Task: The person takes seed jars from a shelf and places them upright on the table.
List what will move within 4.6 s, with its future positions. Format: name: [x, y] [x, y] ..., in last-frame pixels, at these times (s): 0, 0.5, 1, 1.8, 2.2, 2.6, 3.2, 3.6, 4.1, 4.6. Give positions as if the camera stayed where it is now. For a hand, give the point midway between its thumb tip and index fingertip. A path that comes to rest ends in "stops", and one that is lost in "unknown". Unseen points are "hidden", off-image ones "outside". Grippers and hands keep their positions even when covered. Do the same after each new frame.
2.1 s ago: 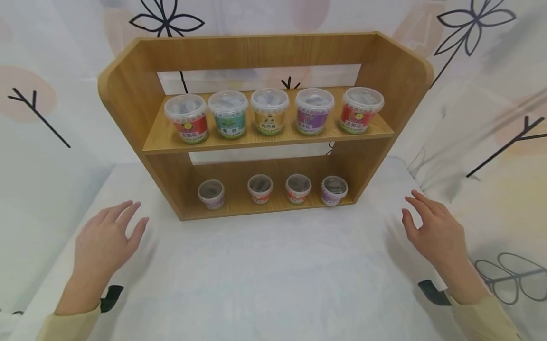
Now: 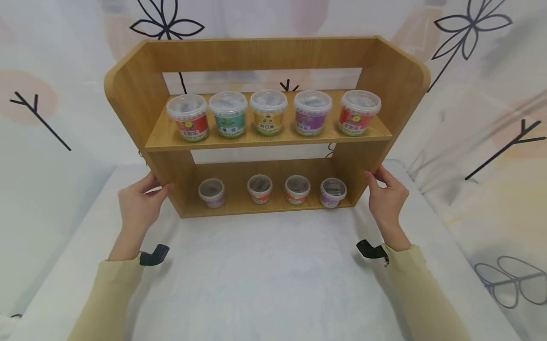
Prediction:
red-label seed jar: [358, 113] [358, 113] [358, 113] [358, 113] [358, 113] [358, 113] [357, 112] [357, 111] [360, 115] [365, 129]
left hand: [174, 175] [173, 172] [174, 173] [175, 173] [169, 161] stops
right hand: [380, 165] [380, 165] [380, 165] [408, 150] [393, 133] [381, 111] [373, 100] [375, 100] [377, 102] [383, 118]

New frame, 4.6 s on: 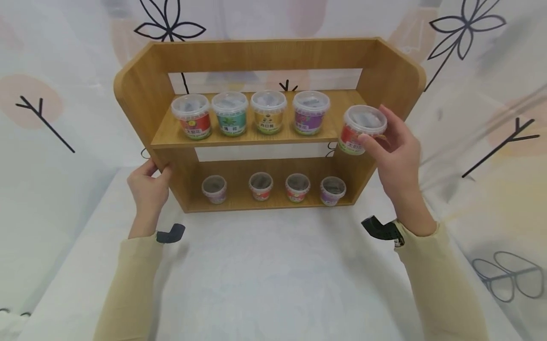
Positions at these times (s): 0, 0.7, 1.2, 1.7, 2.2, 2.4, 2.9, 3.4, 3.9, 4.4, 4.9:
red-label seed jar: [362, 129] [305, 181] [273, 201] [250, 214] [233, 223] [224, 225] [213, 220] [210, 222] stops
right hand: [379, 118] [320, 177] [284, 201] [259, 215] [241, 222] [232, 224] [220, 221] [216, 220] [224, 219] [254, 202] [300, 171]

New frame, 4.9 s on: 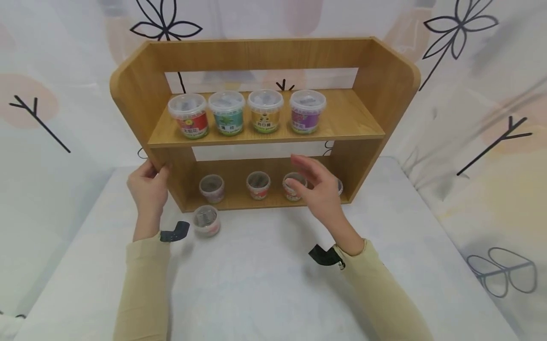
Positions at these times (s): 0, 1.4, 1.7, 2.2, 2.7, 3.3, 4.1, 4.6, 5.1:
purple-label seed jar: [307, 112] [307, 112] [307, 112] [308, 112] [311, 117] [307, 132] [290, 161] [273, 183] [262, 195]
right hand: [297, 170] [322, 100] [319, 100] [320, 101] [326, 104] [321, 121] [303, 154] [283, 179] [273, 193]

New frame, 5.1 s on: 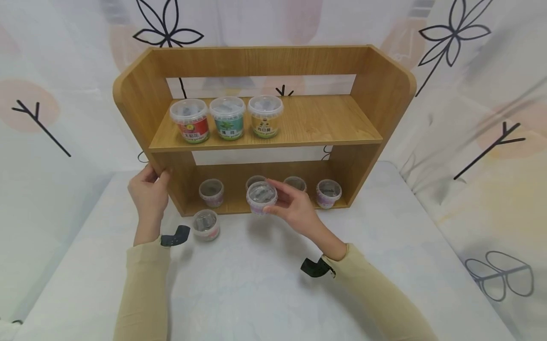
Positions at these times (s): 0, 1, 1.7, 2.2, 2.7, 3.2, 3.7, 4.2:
purple-label seed jar: [262, 199] [243, 218] [242, 223] stops
right hand: [273, 196] [253, 216] [251, 221] [253, 219] [256, 210] [260, 200] [271, 178] [289, 148]

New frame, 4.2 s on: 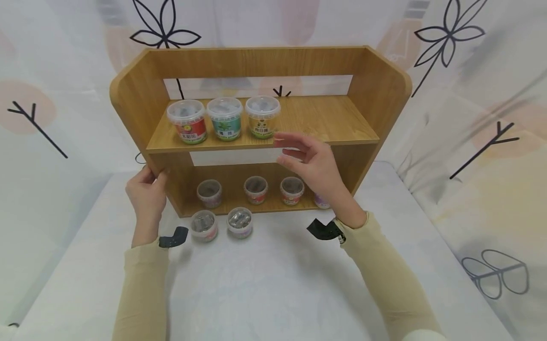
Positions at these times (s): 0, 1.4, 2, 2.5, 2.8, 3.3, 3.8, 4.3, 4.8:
yellow-label seed jar: [262, 117] [262, 117] [263, 117] [267, 119] [271, 120] [275, 126] [278, 139] [276, 158] [278, 182]
right hand: [286, 148] [275, 108] [273, 108] [279, 108] [284, 110] [288, 119] [292, 132] [291, 153] [291, 177]

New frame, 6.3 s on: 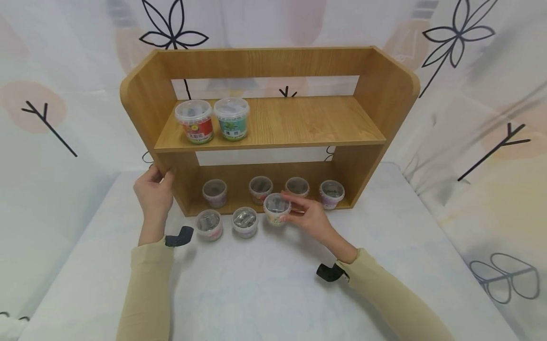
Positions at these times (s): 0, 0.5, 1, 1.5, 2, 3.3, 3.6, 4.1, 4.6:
right hand: [290, 208] [285, 214] [287, 216] [287, 216] [290, 205] [288, 159] [283, 143] [265, 112] [248, 106]

